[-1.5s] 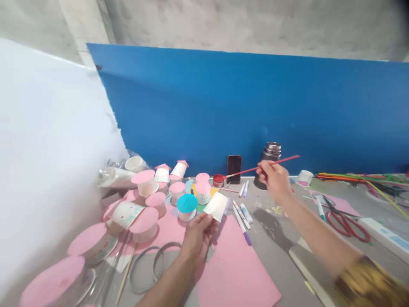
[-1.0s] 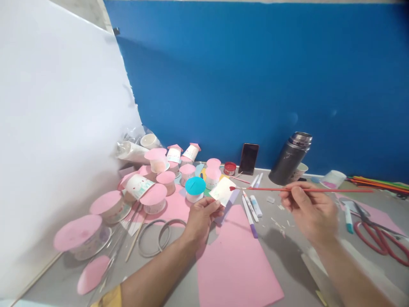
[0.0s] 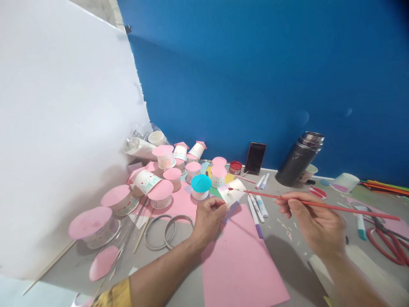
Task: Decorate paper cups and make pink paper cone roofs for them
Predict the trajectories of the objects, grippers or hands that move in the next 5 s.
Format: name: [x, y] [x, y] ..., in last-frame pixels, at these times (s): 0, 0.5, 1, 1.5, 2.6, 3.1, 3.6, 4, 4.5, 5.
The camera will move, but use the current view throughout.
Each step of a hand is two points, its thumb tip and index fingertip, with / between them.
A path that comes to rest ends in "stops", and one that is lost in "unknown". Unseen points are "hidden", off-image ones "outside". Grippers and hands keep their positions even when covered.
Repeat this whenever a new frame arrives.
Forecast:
white decorated paper cup: [232, 192] [232, 193] [231, 192] [232, 192] [250, 209] [254, 206] [232, 193] stops
long red paintbrush: [313, 204] [313, 206] [309, 206] [320, 206] [280, 201] [283, 199] [327, 218] [320, 219] [320, 204] [320, 209]
left hand: [229, 206]/[228, 210] [229, 201]/[226, 208] [227, 198]/[224, 202] [221, 197]/[223, 198] [233, 209]/[240, 207] [248, 220]/[245, 222] [225, 200]/[226, 202] [225, 200]/[225, 202] [227, 199]/[227, 202] [230, 200]/[229, 203]
right hand: [289, 201]/[283, 198] [288, 202]/[282, 200] [286, 203]/[279, 201] [291, 204]/[284, 201] [263, 206]/[262, 191] [264, 201]/[268, 188] [303, 209]/[287, 205] [296, 212]/[282, 212] [299, 200]/[289, 200] [296, 205]/[286, 202]

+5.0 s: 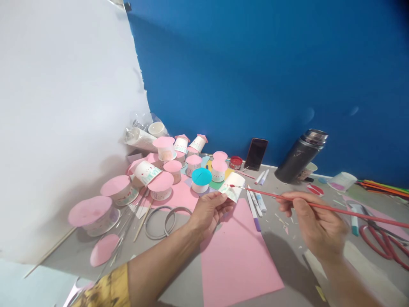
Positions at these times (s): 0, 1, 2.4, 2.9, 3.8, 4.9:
long red paintbrush: [318, 206] [319, 205] [332, 206] [330, 206] [352, 199] [244, 136]
left hand: [229, 194]/[228, 197] [224, 193]/[224, 195] [219, 193]/[221, 194] [219, 193]/[218, 193] [217, 191]/[219, 189] [224, 191]/[218, 195]
right hand: [295, 201]/[285, 198] [301, 200]/[289, 197] [308, 200]/[295, 197] [307, 201]/[295, 198] [320, 188]/[306, 187] [238, 138]/[240, 136]

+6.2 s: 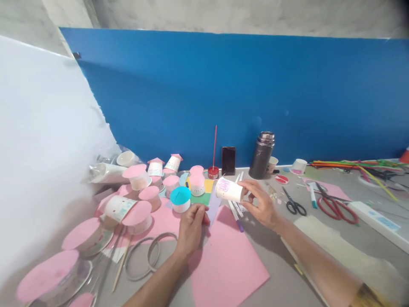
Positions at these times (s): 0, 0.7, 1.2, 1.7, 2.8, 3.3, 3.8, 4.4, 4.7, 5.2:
white decorated paper cup: [229, 190] [222, 205] [222, 206] [243, 187] [217, 187] stops
large pink paper sheet: [227, 263] [227, 263] [227, 263] [227, 263] [227, 263] [223, 257] [216, 277] [245, 253] [231, 275] [240, 296]
thin white tape ring: [164, 252] [164, 252] [164, 252] [164, 252] [164, 252] [181, 262] [193, 273] [163, 277] [171, 274] [174, 281]
left hand: [205, 204]/[206, 211] [210, 206]/[210, 212] [210, 208]/[209, 214] [218, 215]/[217, 227] outside [179, 288]/[185, 288] [183, 302]/[191, 296] [161, 303]/outside [188, 282]/[179, 247] unknown
right hand: [243, 200]/[237, 184] [238, 212]/[228, 195] [240, 205]/[238, 189] [249, 187]/[250, 178] [272, 273]/[269, 274] [250, 292]/[244, 266] outside [275, 287]/[270, 293] [270, 296]/[262, 298] [296, 306]/[279, 242]

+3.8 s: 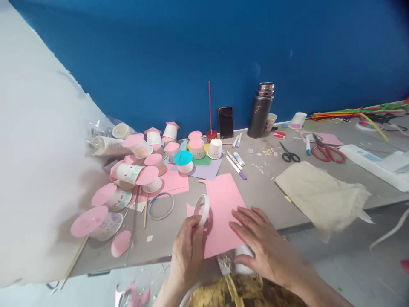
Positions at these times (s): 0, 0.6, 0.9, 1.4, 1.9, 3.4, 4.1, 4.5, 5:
large pink paper sheet: [220, 213] [243, 193] [231, 208] [238, 218] [242, 223] [243, 197] stops
thin white tape ring: [201, 211] [178, 213] [184, 210] [186, 215] [189, 219] [208, 212] stops
left hand: [196, 226]/[202, 223] [179, 226]/[182, 231] [197, 213]/[187, 193] unknown
right hand: [236, 248]/[230, 227] [265, 207]/[262, 213] [262, 213]/[255, 214] [280, 213]/[271, 180] [279, 201]/[258, 185] [239, 214]/[227, 202] [227, 215]/[217, 201] stops

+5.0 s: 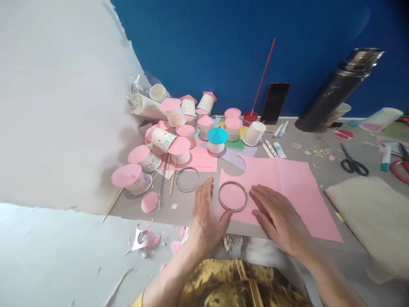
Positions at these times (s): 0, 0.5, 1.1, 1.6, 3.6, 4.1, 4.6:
left hand: [225, 208]/[214, 181] [231, 225]/[238, 220] [229, 226]/[236, 225] [226, 222]/[236, 218] [224, 215]/[230, 213] [225, 213]/[230, 208] [225, 214]/[231, 206]

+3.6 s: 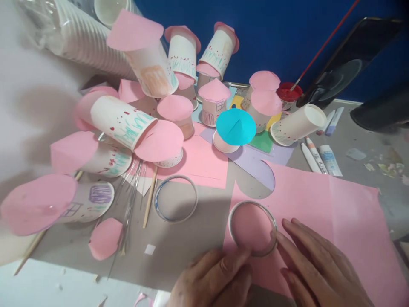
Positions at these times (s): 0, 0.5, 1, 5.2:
thin white tape ring: [253, 228] [253, 228] [253, 228] [247, 216]
left hand: [236, 279]/[247, 277] [242, 286]/[251, 274] [241, 288]/[255, 275] [247, 231]/[248, 221]

